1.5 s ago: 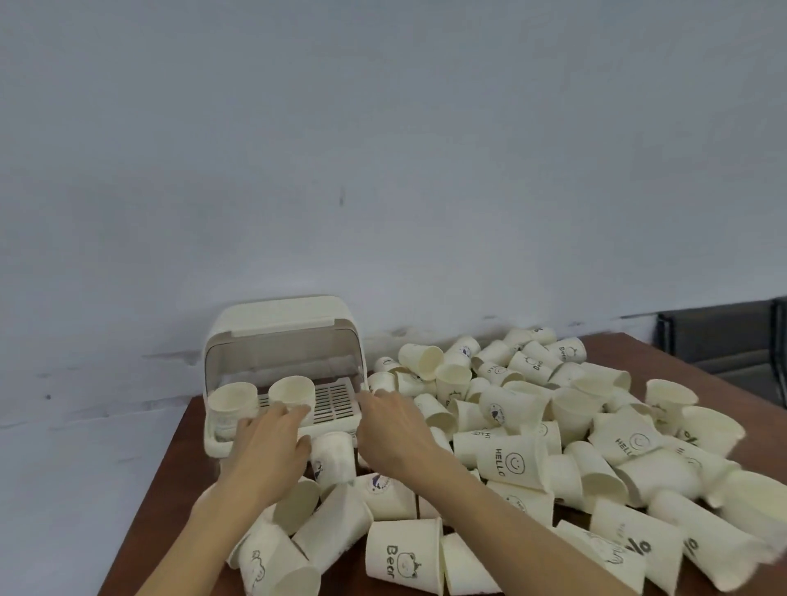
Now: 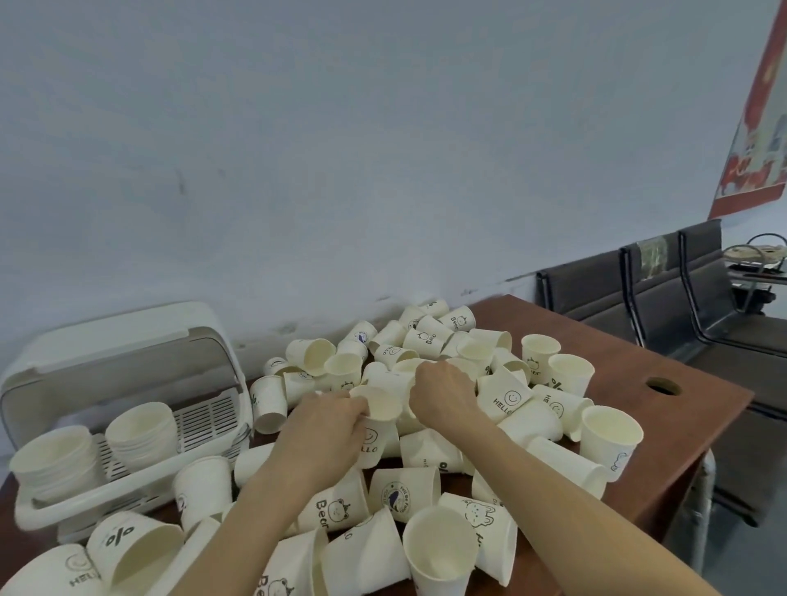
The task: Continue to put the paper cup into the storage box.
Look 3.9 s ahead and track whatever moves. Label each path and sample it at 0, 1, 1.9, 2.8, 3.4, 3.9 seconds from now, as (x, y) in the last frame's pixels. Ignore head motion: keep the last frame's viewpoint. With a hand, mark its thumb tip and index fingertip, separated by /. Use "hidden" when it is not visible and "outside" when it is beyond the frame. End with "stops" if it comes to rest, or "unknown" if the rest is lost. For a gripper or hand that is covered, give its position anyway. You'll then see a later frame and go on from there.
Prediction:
HELLO smiley paper cup: (375, 424) (272, 418) outside (22, 437) (37, 452) (30, 461)
white paper cup: (409, 372) (376, 371) (135, 374) (134, 423) stops
left hand: (363, 404)/(370, 408) (259, 405)/(266, 408) outside outside/(16, 437) (20, 475)/(34, 453) (81, 570)/(92, 542)
right hand: (428, 383)/(428, 391) (393, 391)/(384, 397) (155, 385)/(147, 393) (157, 435)/(144, 434) (150, 449)/(135, 424) (148, 485)/(136, 462)

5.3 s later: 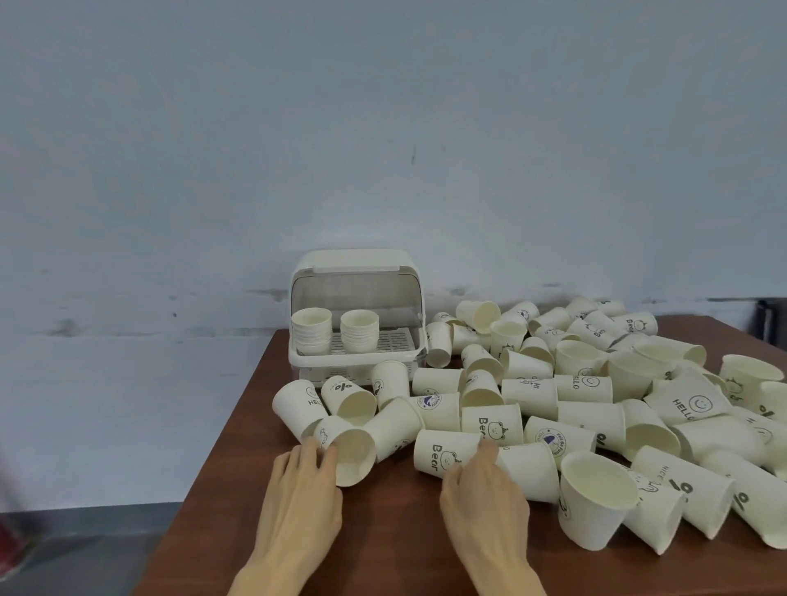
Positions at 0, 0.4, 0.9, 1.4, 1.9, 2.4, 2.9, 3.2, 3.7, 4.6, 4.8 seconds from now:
paper cup with Hi cartoon print: (346, 449) (358, 455) (349, 450) (351, 412) (327, 333) (307, 274) (311, 283) (308, 284) (308, 302) (305, 317) (305, 317)
paper cup with Bear print: (444, 453) (437, 451) (416, 435) (411, 399) (383, 326) (358, 292) (354, 311) stops
left hand: (321, 504)/(333, 465) (330, 500)/(340, 479) (332, 496)/(336, 484) (335, 447)/(336, 436) (315, 348)/(315, 350) (297, 282)/(298, 286) (299, 290)/(303, 286) (292, 304)/(302, 293) (289, 326)/(304, 309) (286, 371)/(278, 380) (292, 381)/(283, 387)
right hand: (463, 455)/(487, 428) (460, 455)/(472, 433) (426, 433)/(426, 436) (416, 413)/(416, 411) (396, 336)/(396, 335) (377, 294)/(372, 291) (379, 311)/(368, 308) (377, 319)/(366, 319) (372, 321)/(363, 318) (397, 363)/(401, 371) (403, 397)/(408, 396)

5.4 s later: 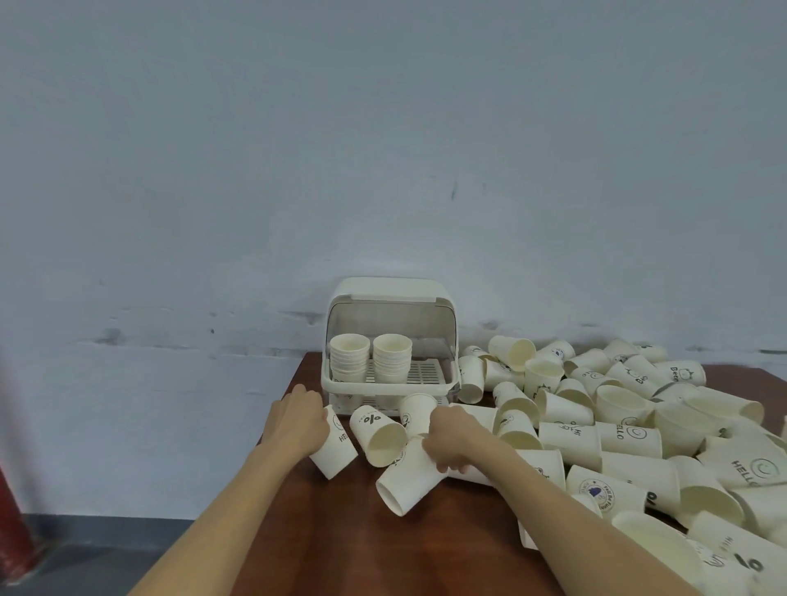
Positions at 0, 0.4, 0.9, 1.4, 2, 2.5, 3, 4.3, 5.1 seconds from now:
HELLO smiley paper cup: (333, 445) (332, 424) (347, 339) (355, 305) (355, 337) (350, 343) stops
paper cup with blue logo: (411, 476) (405, 452) (402, 362) (396, 315) (386, 344) stops
paper cup with small print: (718, 573) (718, 573) (718, 573) (718, 573) (718, 573) (718, 573) (718, 573) outside outside
paper cup with percent sign: (739, 554) (739, 554) (739, 554) (739, 554) (739, 554) (739, 554) (739, 554) (753, 564) (743, 508)
left hand: (319, 402)/(315, 410) (321, 382)/(319, 388) (338, 316)/(337, 323) (350, 295)/(348, 302) (348, 335)/(349, 341) (354, 355)/(359, 346) (438, 385)/(439, 369) outside/(745, 584) outside
right hand: (445, 448)/(443, 460) (430, 420)/(427, 435) (418, 339)/(413, 349) (411, 311)/(409, 317) (409, 349)/(406, 360) (414, 356)/(403, 341) (496, 397)/(488, 388) outside outside

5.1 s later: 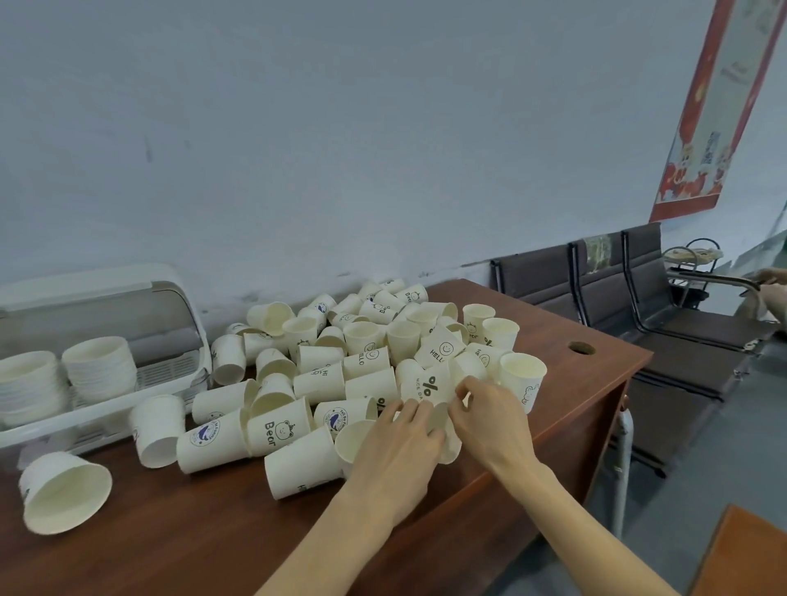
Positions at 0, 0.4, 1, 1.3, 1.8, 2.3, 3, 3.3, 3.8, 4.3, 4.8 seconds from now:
paper cup with small print: (445, 436) (444, 383) (287, 342) (6, 370) outside outside outside outside (14, 351) (10, 369) (10, 369)
paper cup with percent sign: (424, 383) (449, 330) (353, 327) (234, 337) (86, 350) (75, 329) (79, 346) (82, 351) (91, 349) stops
paper cup with percent sign: (64, 492) (64, 492) (64, 492) (64, 492) (64, 492) (64, 492) (64, 492) (64, 492) (64, 492) (64, 492) outside
paper cup with cartoon print: (157, 430) (157, 430) (157, 430) (157, 430) (157, 430) (157, 430) (157, 430) (157, 430) (157, 430) (157, 430) (146, 450)
left hand: (408, 485)/(427, 456) (422, 416)/(427, 408) (275, 370)/(276, 365) outside outside outside outside outside outside outside outside
right hand: (455, 396)/(457, 403) (474, 344)/(473, 338) (378, 329)/(373, 329) (259, 335)/(254, 335) (115, 349)/(114, 343) (103, 326)/(99, 319) (106, 329)/(99, 326) (116, 345)/(104, 350) (140, 364)/(121, 351) (149, 401)/(150, 383) (133, 419)/(131, 395)

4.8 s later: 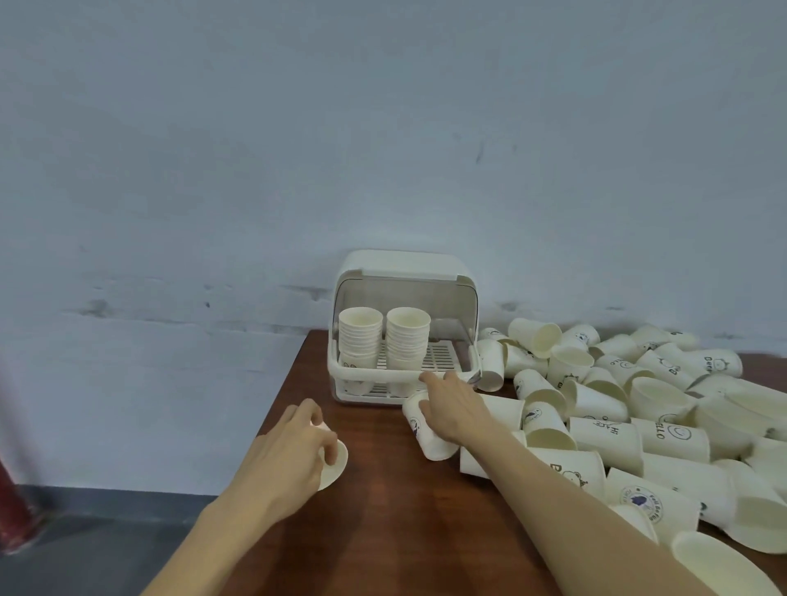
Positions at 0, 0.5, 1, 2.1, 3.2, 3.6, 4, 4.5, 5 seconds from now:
paper cup with percent sign: (330, 457) (324, 436) (353, 408) (364, 275) (363, 321) stops
paper cup with cartoon print: (427, 429) (427, 436) (422, 403) (405, 311) (406, 322) stops
white paper cup: (719, 568) (719, 568) (719, 568) (719, 568) (719, 568) (719, 568) (719, 568) (719, 568) outside
left hand: (317, 442)/(334, 448) (294, 443)/(309, 429) (339, 399)/(333, 403) (353, 268)/(347, 272) (377, 353)/(375, 326) (465, 430)/(459, 394) (627, 518)/(629, 470) outside/(786, 584) outside
right hand: (425, 397)/(423, 372) (427, 403)/(422, 392) (438, 380)/(431, 379) (432, 311)/(420, 312) (452, 357)/(444, 343) (509, 413)/(496, 382) (697, 447)/(676, 392) outside outside

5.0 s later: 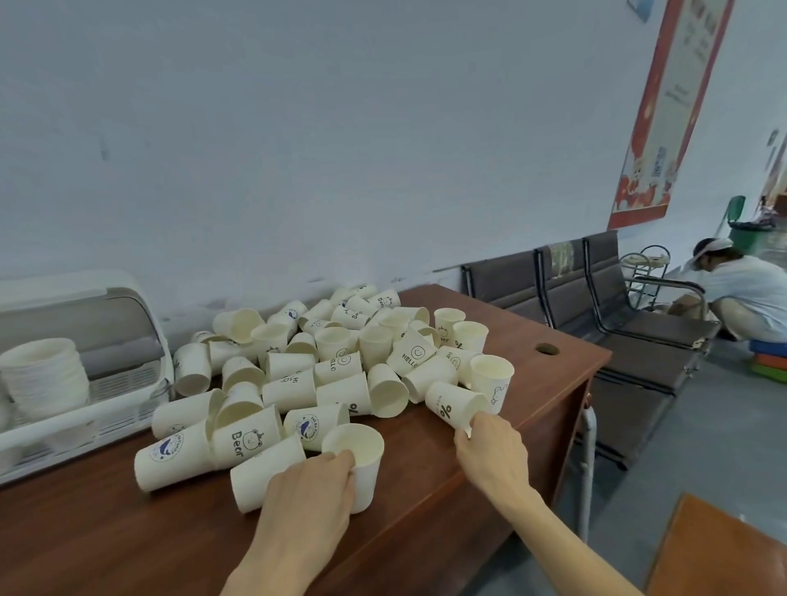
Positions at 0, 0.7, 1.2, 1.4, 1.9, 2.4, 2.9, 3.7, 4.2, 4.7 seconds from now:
white paper cup: (355, 465) (340, 464) (255, 395) (207, 388) (57, 406) outside outside outside outside outside
paper cup with percent sign: (456, 407) (432, 395) (343, 354) (303, 349) (139, 370) outside outside (14, 353) stops
left hand: (357, 459)/(351, 473) (337, 459)/(334, 473) (237, 394)/(248, 397) (186, 388)/(197, 390) (31, 395)/(41, 406) outside outside outside (26, 413)/(31, 387) (105, 412)/(111, 387)
right hand: (468, 422)/(474, 428) (438, 397)/(434, 405) (353, 356)/(351, 360) (317, 351)/(315, 356) (169, 362)/(174, 370) (48, 329)/(42, 328) (56, 332)/(39, 332) (66, 374)/(46, 350) (115, 377)/(101, 359) (202, 376)/(195, 371)

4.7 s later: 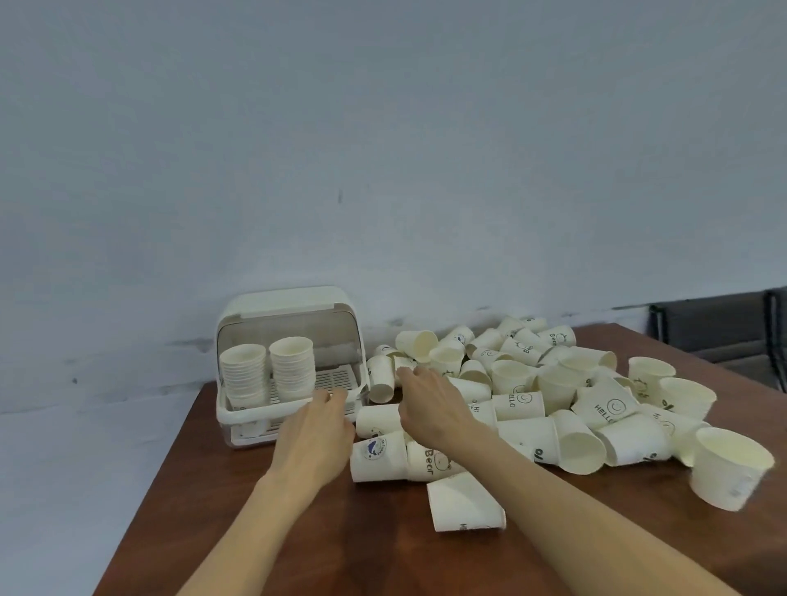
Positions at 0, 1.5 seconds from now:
left hand: (345, 409)/(346, 388) (587, 422)/(587, 406)
right hand: (412, 393)/(406, 387) (736, 476)/(736, 468)

